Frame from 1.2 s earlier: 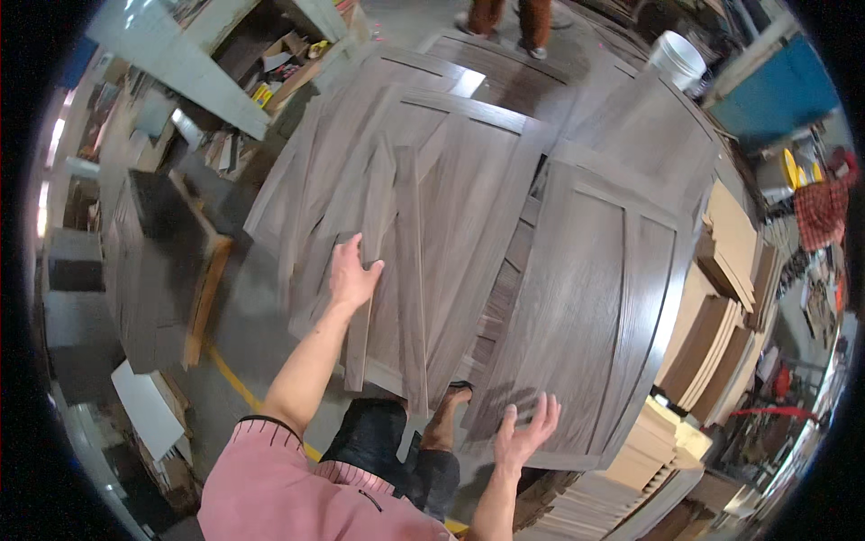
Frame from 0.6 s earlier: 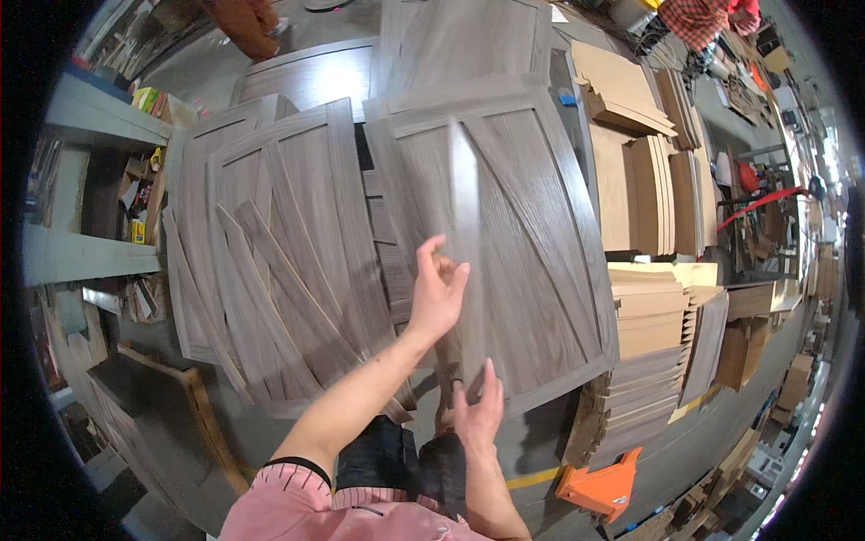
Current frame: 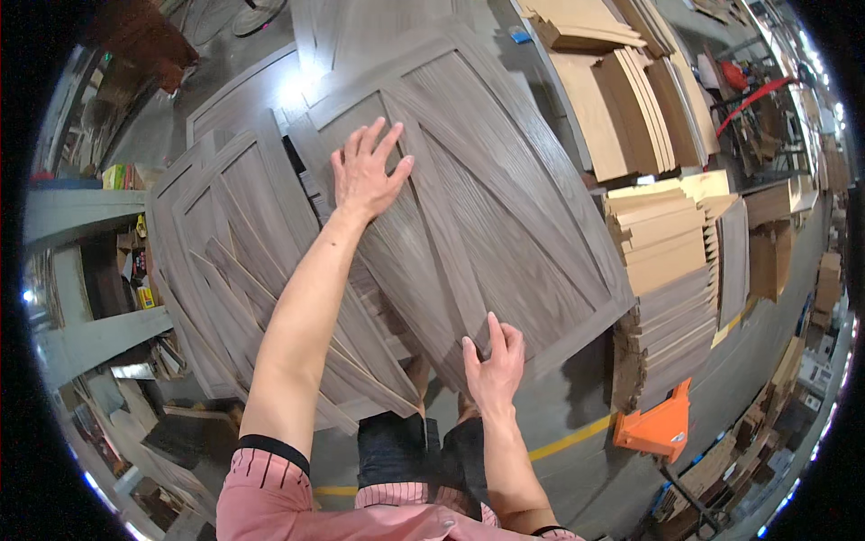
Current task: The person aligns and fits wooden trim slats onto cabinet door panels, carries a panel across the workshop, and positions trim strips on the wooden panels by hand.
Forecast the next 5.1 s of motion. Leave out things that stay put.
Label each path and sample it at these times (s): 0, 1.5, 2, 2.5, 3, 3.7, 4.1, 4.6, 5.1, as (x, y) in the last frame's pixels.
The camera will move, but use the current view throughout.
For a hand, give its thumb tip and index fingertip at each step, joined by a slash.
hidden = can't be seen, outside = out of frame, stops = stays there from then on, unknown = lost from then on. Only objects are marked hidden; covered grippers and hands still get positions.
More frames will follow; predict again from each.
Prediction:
grey wood-grain trim slat with pointed end: (443, 230) (435, 220) (438, 212) (438, 210) (440, 207) (456, 206) (387, 267) (349, 291) (351, 300)
grey wood-grain trim slat with pointed end: (243, 331) (243, 331) (243, 331) (243, 331) (243, 331) (243, 331) (268, 347) (269, 321) (280, 321)
left hand: (408, 163)/(396, 126) (405, 164)/(394, 122) (412, 151)/(398, 116) (416, 149)/(396, 111) (422, 154)/(399, 113) (337, 390)/(310, 380) (334, 353)/(303, 348) (361, 335)/(332, 339) (352, 339)/(341, 333)
right hand: (469, 341)/(495, 315) (466, 344)/(465, 324) (473, 342)/(469, 323) (472, 342)/(470, 323) (468, 336)/(468, 318) (500, 315)/(518, 277) (450, 364)/(466, 329) (426, 386)/(437, 348) (429, 394)/(438, 357)

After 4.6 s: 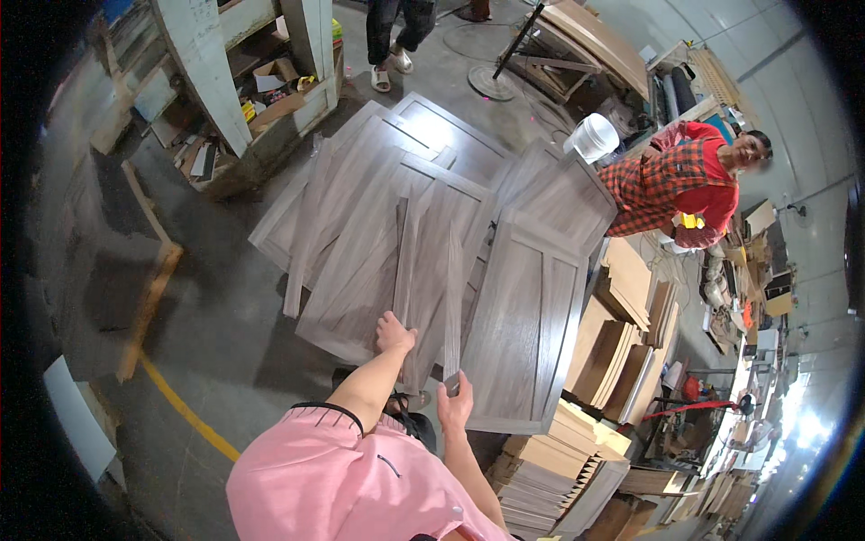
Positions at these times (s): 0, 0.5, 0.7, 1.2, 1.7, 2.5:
grey wood-grain trim slat with pointed end: (453, 308) (450, 313) (447, 305) (427, 298) stops
grey wood-grain trim slat with pointed end: (404, 275) (405, 281) (401, 280) (407, 290) (330, 265) (312, 228)
left hand: (413, 331)/(389, 316) (407, 328)/(391, 318) (408, 328)/(389, 318) (424, 341)/(421, 335) (342, 284)/(319, 267) (313, 283)/(302, 269)
right hand: (440, 384)/(462, 371) (439, 389)/(460, 376) (438, 383)/(457, 369) (428, 370)/(449, 356) (432, 385)/(453, 366) (425, 388)/(448, 372)

